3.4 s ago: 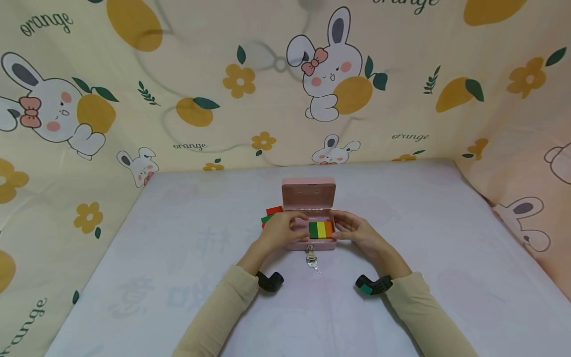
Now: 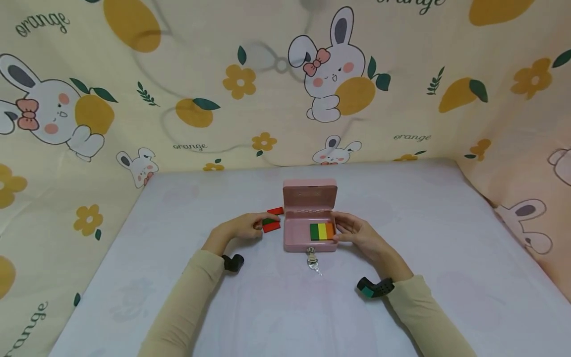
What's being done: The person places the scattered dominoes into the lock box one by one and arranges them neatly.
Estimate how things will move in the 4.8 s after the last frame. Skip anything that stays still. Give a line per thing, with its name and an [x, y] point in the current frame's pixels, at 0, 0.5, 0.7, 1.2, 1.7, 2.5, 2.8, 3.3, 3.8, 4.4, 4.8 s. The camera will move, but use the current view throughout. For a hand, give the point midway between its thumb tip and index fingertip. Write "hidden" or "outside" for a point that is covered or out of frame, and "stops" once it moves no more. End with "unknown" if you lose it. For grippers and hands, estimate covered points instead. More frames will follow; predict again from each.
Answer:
red domino: [271, 227] [272, 228] [275, 230] [275, 231] [273, 237] [273, 238] [273, 237] [275, 235] [276, 231] [279, 227] [284, 225]
left hand: [275, 226] [278, 229] [280, 232] [281, 233] [279, 238] [276, 240] [277, 240] [278, 235] [280, 233] [284, 228] [288, 226]

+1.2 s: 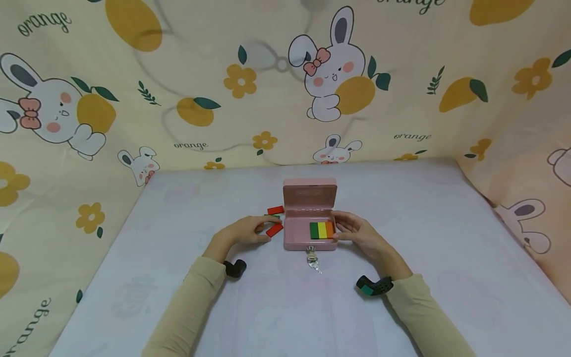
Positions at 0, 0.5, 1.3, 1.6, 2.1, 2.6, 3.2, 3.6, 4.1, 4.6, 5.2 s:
red domino: [275, 230] [273, 236] [273, 237] [273, 236] [275, 234] [276, 230] [279, 226] [284, 223] [288, 222] [294, 223] [300, 225]
left hand: [281, 232] [280, 237] [276, 238] [277, 238] [278, 234] [280, 231] [284, 227] [288, 224] [292, 224] [297, 225] [303, 227]

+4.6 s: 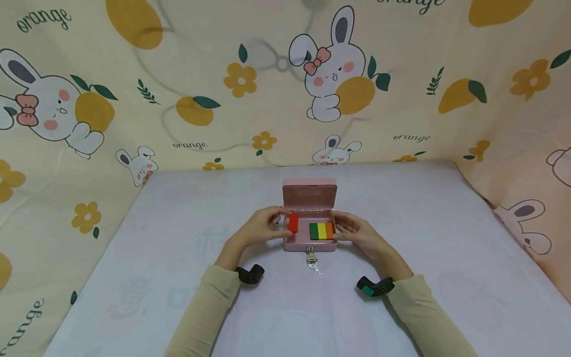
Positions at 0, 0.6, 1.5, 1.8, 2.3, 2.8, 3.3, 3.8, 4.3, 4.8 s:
red domino: [294, 223] [300, 225] [305, 226] [305, 227] stops
left hand: [297, 226] [302, 227] [309, 228] stops

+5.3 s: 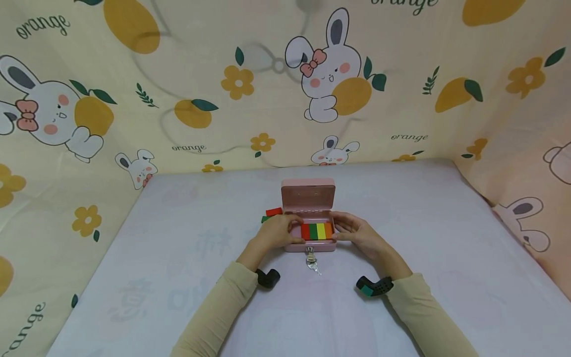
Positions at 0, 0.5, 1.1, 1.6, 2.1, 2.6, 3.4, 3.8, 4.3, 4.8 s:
left hand: [310, 232] [309, 229] [301, 224] [291, 219] [281, 216] [274, 220] stops

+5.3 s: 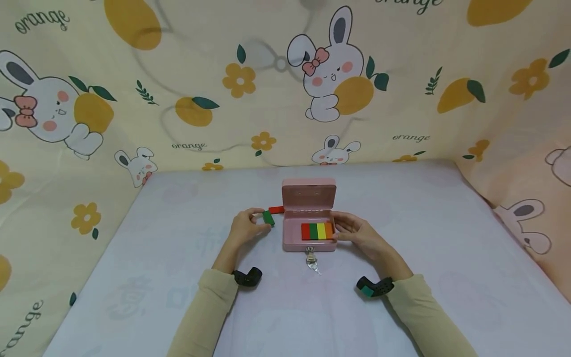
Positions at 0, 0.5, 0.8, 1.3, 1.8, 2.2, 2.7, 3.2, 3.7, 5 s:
green domino: [269, 218] [270, 223] [272, 223] [274, 222] [275, 222] [278, 222] [282, 221] [286, 222] [291, 223] [296, 228]
left hand: [272, 218] [275, 223] [277, 224] [278, 223] [281, 223] [283, 222] [287, 222] [292, 223] [296, 224] [301, 229]

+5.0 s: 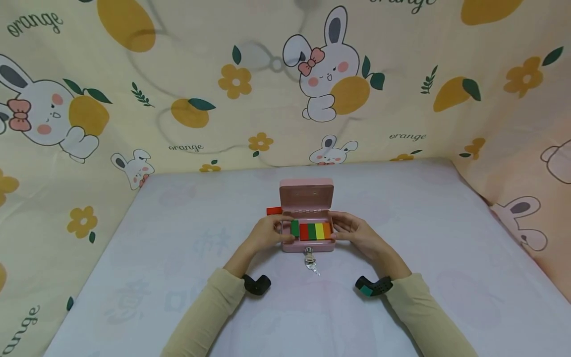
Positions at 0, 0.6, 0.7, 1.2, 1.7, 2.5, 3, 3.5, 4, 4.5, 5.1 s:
left hand: [300, 229] [300, 230] [300, 230] [301, 231] [301, 232] [302, 233] [303, 233] [302, 230] [291, 224] [282, 219] [277, 214]

